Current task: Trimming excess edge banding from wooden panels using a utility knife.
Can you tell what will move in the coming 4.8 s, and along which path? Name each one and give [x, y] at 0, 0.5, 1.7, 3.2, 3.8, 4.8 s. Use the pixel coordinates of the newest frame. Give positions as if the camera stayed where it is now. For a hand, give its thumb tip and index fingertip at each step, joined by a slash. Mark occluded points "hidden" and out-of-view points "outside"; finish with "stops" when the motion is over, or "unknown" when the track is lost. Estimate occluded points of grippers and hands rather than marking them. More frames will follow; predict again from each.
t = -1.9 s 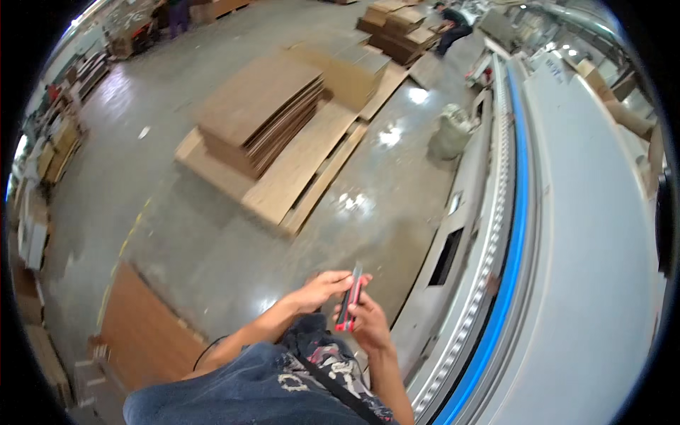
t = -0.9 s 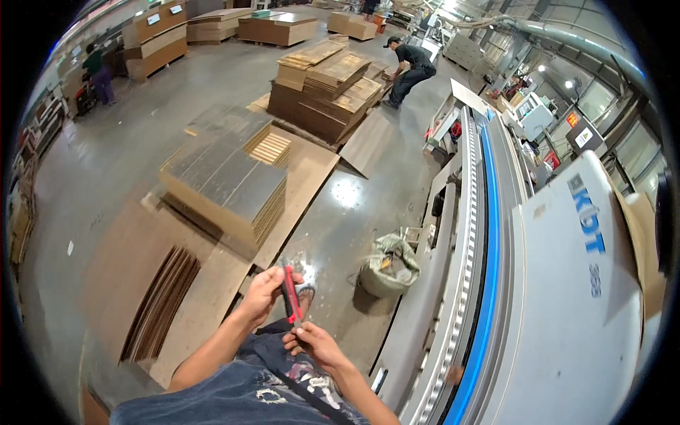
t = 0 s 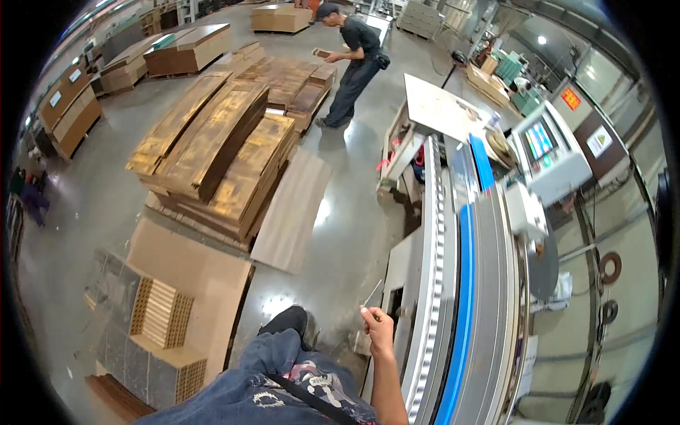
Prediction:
red and black utility knife: [262, 285] [284, 198] [356, 0] [391, 23] [405, 27] [385, 40]
worn knife blade: [372, 293] [396, 177] hidden [399, 28] [409, 29] hidden
left hand: [224, 377]/[227, 383] [294, 181]/[291, 187] outside/[362, 0] [395, 24]/[394, 25] [408, 28]/[408, 29] [382, 37]/[383, 38]
right hand: [363, 310]/[361, 311] [391, 184]/[393, 190] [361, 53]/[360, 56] [400, 28]/[399, 29] [409, 29]/[410, 31] [420, 44]/[421, 47]

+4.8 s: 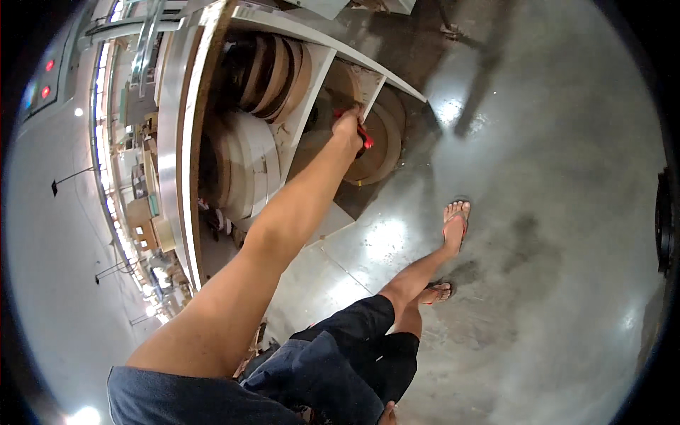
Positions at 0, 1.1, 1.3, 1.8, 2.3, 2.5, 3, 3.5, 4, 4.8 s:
red and black utility knife: [362, 137] hidden hidden hidden [359, 397] [315, 424] [195, 322] [125, 233] [86, 218] [65, 235]
yellow blade case: hidden hidden hidden [227, 89] [392, 318] [362, 393] [184, 267] [130, 200] [95, 190] [73, 201]
small yellow case cap: hidden hidden hidden hidden [380, 377] outside [167, 310] [81, 170] stops
left hand: [352, 106]/[355, 107] [224, 68]/[209, 68] [225, 63]/[211, 61] [214, 104]/[208, 105] [364, 375]/[381, 356] [306, 413]/[329, 393] [160, 280]/[170, 273] [111, 220]/[121, 204] [78, 204]/[84, 181] [53, 216]/[57, 191]
right hand: [394, 400]/[388, 402] [450, 397]/[447, 401] [455, 394]/[448, 397] [468, 390]/[469, 387] [400, 402]/[411, 380] [307, 424]/[332, 412] [153, 315]/[187, 319] [79, 167]/[95, 171] [80, 172]/[91, 171] [79, 188]/[88, 178]

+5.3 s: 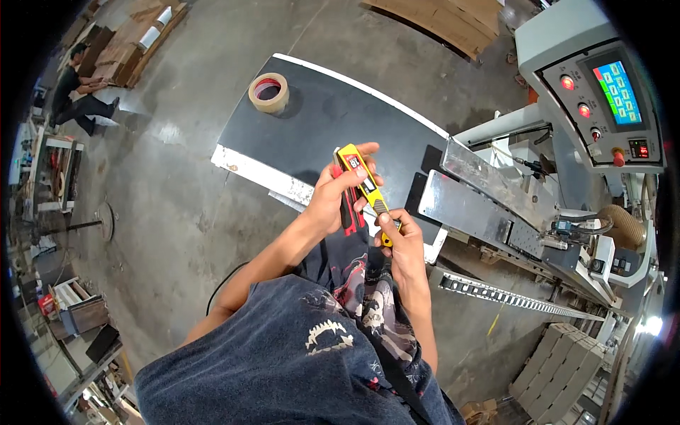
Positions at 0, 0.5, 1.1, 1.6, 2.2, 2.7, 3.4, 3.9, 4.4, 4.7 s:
red and black utility knife: [347, 199] [350, 222] [339, 214] [325, 189] [315, 194] [307, 198] [306, 189] [322, 194] [328, 203] [333, 199]
yellow blade case: [362, 178] [373, 194] [348, 177] [327, 154] [322, 163] [306, 163] [313, 159] [343, 172] [342, 173] [355, 177]
small yellow case cap: [388, 236] [391, 258] [403, 273] [397, 238] hidden hidden [391, 210] [381, 229] [379, 223] [376, 221]
new silver snap-off blade: hidden [384, 220] [380, 222] [387, 203] [360, 193] hidden hidden hidden [349, 198] [354, 205]
new silver snap-off blade: hidden hidden hidden [371, 161] [371, 161] [377, 154] [328, 193] [335, 193] hidden hidden
left hand: [362, 169]/[373, 147] [375, 192]/[379, 192] [349, 173]/[351, 177] [327, 152]/[328, 155] [322, 159]/[324, 163] [305, 159]/[306, 163] [315, 155]/[314, 157] [348, 172]/[343, 171] [343, 170]/[344, 174] [359, 177]/[355, 175]
right hand: [383, 215]/[382, 222] [389, 230]/[386, 238] [398, 247]/[397, 258] [395, 215]/[394, 223] [372, 202]/[374, 206] [403, 162]/[407, 155] [374, 199]/[379, 199] [362, 214]/[368, 213] [373, 221]/[376, 205] [371, 214]/[375, 207]

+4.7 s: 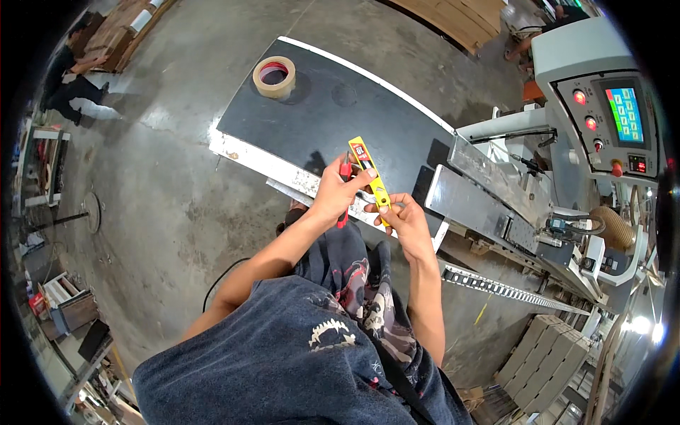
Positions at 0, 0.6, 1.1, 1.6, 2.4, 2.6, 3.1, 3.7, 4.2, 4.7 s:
red and black utility knife: [344, 191] [341, 184] [337, 172] [359, 174] [344, 155] [346, 158] [338, 160] [319, 206] [324, 220] [303, 215]
yellow blade case: [369, 170] [367, 168] [361, 170] [394, 213] [371, 211] [376, 207] [388, 198] hidden hidden hidden
small yellow case cap: [386, 215] [382, 198] [369, 198] [374, 232] hidden hidden hidden hidden hidden hidden
new silver snap-off blade: [365, 198] [364, 192] [365, 190] [365, 188] [347, 162] [345, 168] [339, 181] [333, 196] [338, 215] [322, 209]
left hand: [373, 169]/[367, 167] [374, 174]/[367, 170] [365, 184]/[363, 181] [367, 193]/[370, 179] [341, 163]/[349, 154] [345, 164]/[352, 160] [334, 166]/[349, 160] [322, 202]/[333, 200] [324, 212]/[335, 211] [311, 212]/[319, 210]
right hand: [381, 207]/[384, 200] [379, 196]/[386, 187] [363, 196]/[376, 188] [380, 224]/[380, 220] [353, 210]/[356, 209] [372, 195]/[370, 191] [374, 235]/[376, 236] [376, 210]/[376, 206] [381, 209]/[381, 205] [365, 240]/[363, 231]

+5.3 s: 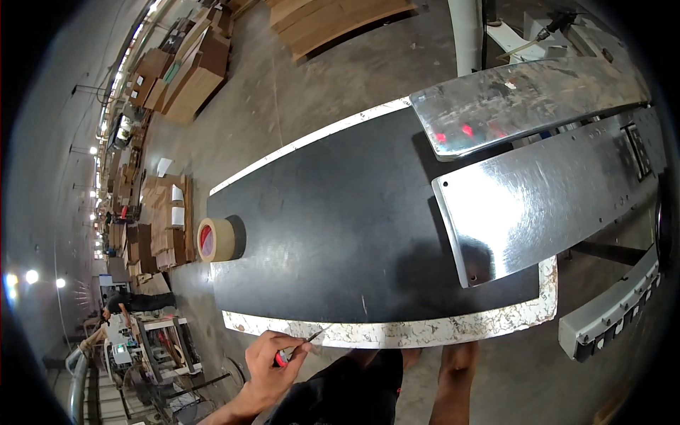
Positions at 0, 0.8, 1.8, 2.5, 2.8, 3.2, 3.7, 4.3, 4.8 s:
red and black utility knife: [283, 357] [227, 404] [146, 332] [142, 281] [137, 229] [130, 179] [129, 153] [124, 145] [122, 154]
black blade slider: hidden hidden [116, 292] [127, 197] [131, 180] [136, 165] [135, 146] [132, 135] [128, 144]
new silver snap-off blade: [316, 336] [247, 391] [144, 315] [142, 271] [136, 221] [130, 172] [129, 148] [129, 138] [125, 149]
left hand: [307, 346]/[297, 341] [246, 399]/[236, 397] [145, 321]/[145, 322] [142, 272]/[142, 275] [134, 221]/[137, 222] [129, 171]/[131, 171] [130, 153]/[127, 151] [127, 139]/[126, 138] [123, 148]/[123, 148]
right hand: [469, 324]/[461, 316] [567, 272]/[572, 264] [106, 268]/[104, 273] [147, 226]/[152, 222] [153, 192]/[157, 190] [134, 166]/[137, 163] [134, 145]/[136, 146] [131, 134]/[132, 137] [127, 144]/[129, 146]

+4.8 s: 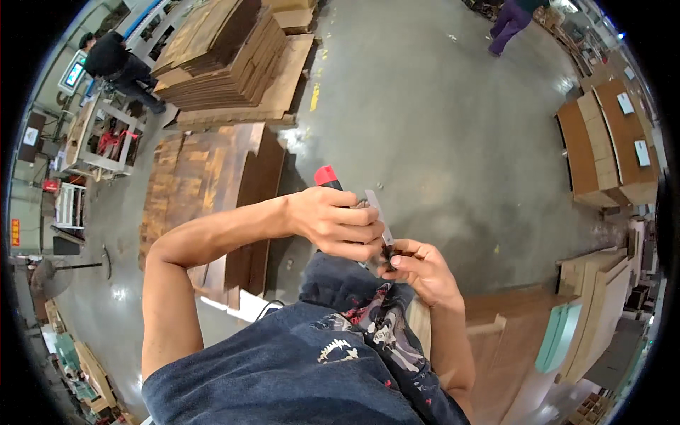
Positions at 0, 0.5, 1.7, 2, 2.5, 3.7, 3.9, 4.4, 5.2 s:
red and black utility knife: [336, 194] [386, 14] outside outside outside outside outside outside outside
black blade slider: [391, 256] [424, 53] outside outside outside outside outside outside outside
new silver snap-off blade: [378, 217] [410, 38] outside outside outside outside outside outside outside
left hand: [369, 238]/[371, 238] [410, 31]/[411, 29] outside outside outside outside outside outside outside
right hand: [395, 258]/[384, 246] [427, 49]/[417, 51] outside outside outside outside outside outside outside

